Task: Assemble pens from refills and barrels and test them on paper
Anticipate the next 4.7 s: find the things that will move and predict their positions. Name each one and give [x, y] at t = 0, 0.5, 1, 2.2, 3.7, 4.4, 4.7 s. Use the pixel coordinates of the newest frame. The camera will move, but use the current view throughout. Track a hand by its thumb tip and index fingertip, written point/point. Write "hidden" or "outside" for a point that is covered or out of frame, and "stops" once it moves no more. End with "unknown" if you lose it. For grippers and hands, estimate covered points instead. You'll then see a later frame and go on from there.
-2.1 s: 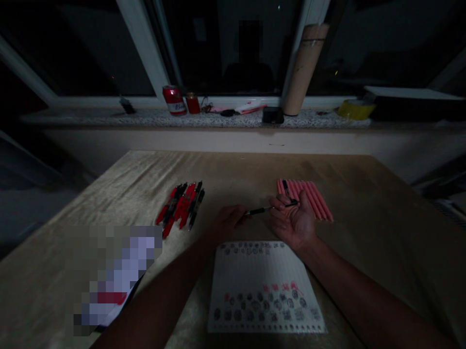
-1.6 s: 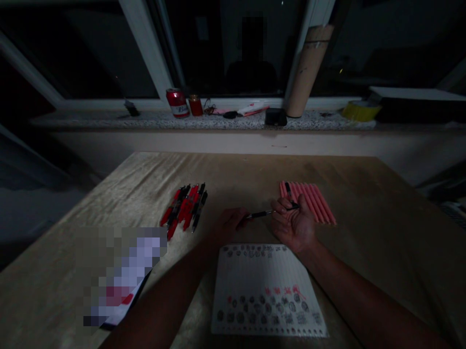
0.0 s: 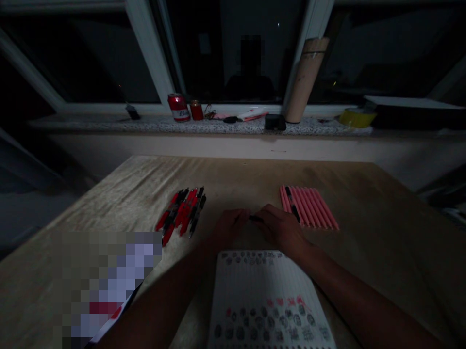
clear pen barrel: [262, 221] [258, 208] [258, 212] [259, 212] stops
black rubber pen grip: [255, 218] [248, 203] [250, 208] [251, 206] stops
small pen tip cone: [250, 206] [239, 200] [242, 204] [245, 204] hidden hidden hidden
left hand: [250, 212]/[245, 227] [238, 197]/[233, 207] [241, 200]/[237, 210] [246, 206]/[244, 210] [237, 204]/[238, 195] [235, 202]/[236, 201] [235, 205]/[236, 205]
right hand: [256, 223]/[252, 219] [245, 207]/[245, 206] [247, 210]/[246, 208] [255, 211]/[252, 206] stops

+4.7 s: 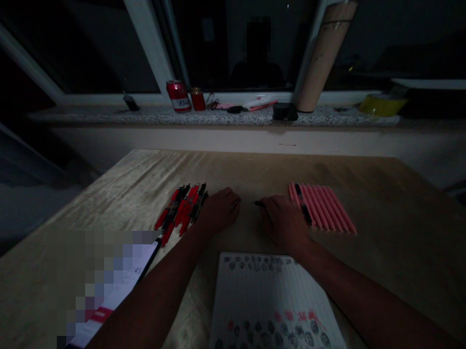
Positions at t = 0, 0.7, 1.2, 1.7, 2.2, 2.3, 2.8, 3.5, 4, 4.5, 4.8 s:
clear pen barrel: [267, 208] [265, 208] [263, 211] [262, 205] [262, 200] [263, 198] [261, 198] [261, 200] [268, 196] [287, 180] [284, 181]
black rubber pen grip: [259, 204] [258, 204] [254, 206] [251, 204] [243, 198] [239, 195] [254, 201] stops
thin pen refill: hidden hidden hidden hidden hidden hidden hidden hidden [251, 195] [246, 203] [247, 206]
left hand: [239, 204]/[239, 203] [240, 200]/[241, 199] [252, 212]/[252, 206] [246, 208]/[245, 204] [239, 203]/[240, 198] [236, 201]/[237, 198] [249, 204]/[249, 200] [246, 203]/[246, 193] [239, 198]/[241, 197] [234, 202]/[236, 202] [233, 207]/[233, 208]
right hand: [262, 210]/[261, 205] [262, 209]/[261, 205] [260, 213]/[256, 207] [267, 212]/[261, 207] [273, 211]/[267, 200] [275, 210]/[268, 198] [271, 208]/[265, 197] [271, 209]/[264, 199] [278, 206]/[271, 195] [300, 190]/[295, 182] [298, 192]/[292, 182]

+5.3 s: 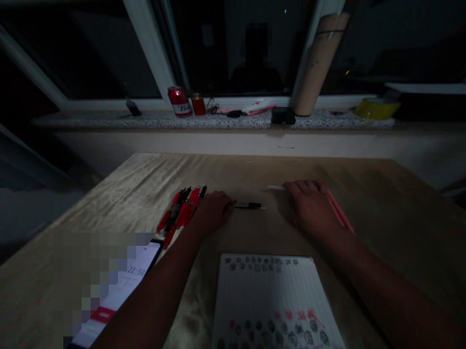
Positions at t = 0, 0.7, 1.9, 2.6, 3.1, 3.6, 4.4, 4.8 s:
clear pen barrel: [277, 187] [261, 210] [259, 211] [260, 211] [265, 210] [261, 213] [258, 211] [252, 211]
left hand: [233, 207]/[232, 206] [251, 210]/[250, 214] [246, 204]/[242, 216] [246, 203]/[242, 218] [254, 211]/[250, 219] [248, 204]/[244, 222] [253, 215]/[249, 212] [246, 217]/[242, 219]
right hand: [295, 200]/[284, 188] [267, 218]/[256, 212] [265, 216]/[258, 214] [266, 216]/[260, 211] [273, 212]/[267, 208] [266, 216]/[264, 213] [264, 217]/[261, 213] [259, 217]/[257, 215]

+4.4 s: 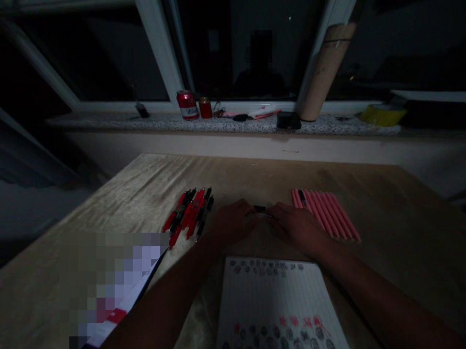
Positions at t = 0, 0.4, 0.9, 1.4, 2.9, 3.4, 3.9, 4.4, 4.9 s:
clear pen barrel: [263, 214] [257, 214] [258, 219] [256, 216] [263, 217] [266, 216] [266, 217] [268, 216] [274, 207]
left hand: [258, 218]/[255, 215] [251, 220]/[246, 222] [251, 218]/[245, 226] [244, 219]/[241, 218] [248, 219]/[250, 215] [261, 219]/[261, 218] [256, 217]/[255, 216] [257, 218]/[254, 217] [241, 224]/[246, 214]
right hand: [269, 220]/[266, 216] [264, 220]/[262, 218] [266, 222]/[265, 220] [266, 220]/[262, 216] [275, 221]/[270, 218] [272, 223]/[267, 220] [276, 220]/[273, 218] [277, 219]/[272, 216] [287, 217]/[277, 210]

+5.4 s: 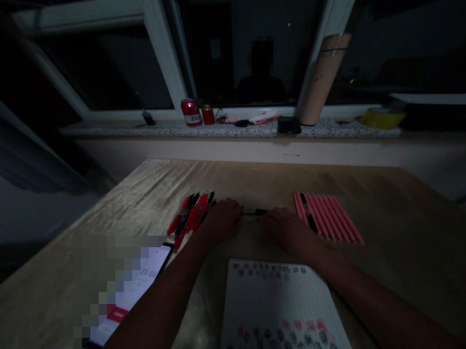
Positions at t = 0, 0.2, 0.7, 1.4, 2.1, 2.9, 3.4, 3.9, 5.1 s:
lined notepad with scribbles: [277, 313] [277, 313] [277, 313] [277, 313] [277, 313] [280, 315] [266, 304] stops
left hand: [240, 221]/[243, 217] [241, 219]/[244, 212] [239, 215]/[244, 209] [239, 207]/[241, 200] [225, 196]/[229, 193] [236, 221]/[237, 212] [234, 206]/[233, 200] [236, 203]/[237, 198] [245, 221]/[248, 220]
right hand: [269, 229]/[262, 227] [264, 232]/[258, 230] [262, 234]/[258, 230] [293, 201]/[278, 197] [294, 196]/[281, 196] [292, 227]/[286, 215] [285, 205]/[278, 200] [275, 206]/[271, 199] [270, 218]/[266, 219]

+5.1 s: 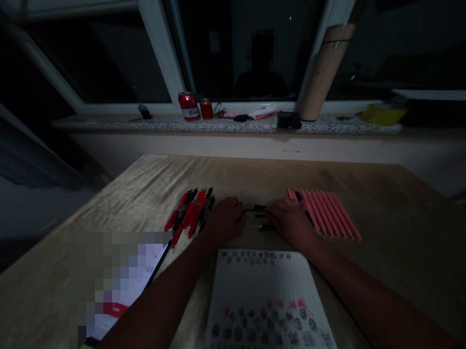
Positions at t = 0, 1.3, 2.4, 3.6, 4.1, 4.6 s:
left hand: [243, 217]/[246, 216] [257, 216]/[253, 216] [255, 216]/[253, 215] [261, 220]/[258, 218] [257, 217]/[256, 216] [254, 212]/[253, 210]
right hand: [268, 214]/[264, 215] [273, 214]/[274, 215] [273, 216]/[273, 217] [270, 218]/[269, 219] [267, 218]/[266, 216] [262, 234]/[263, 229]

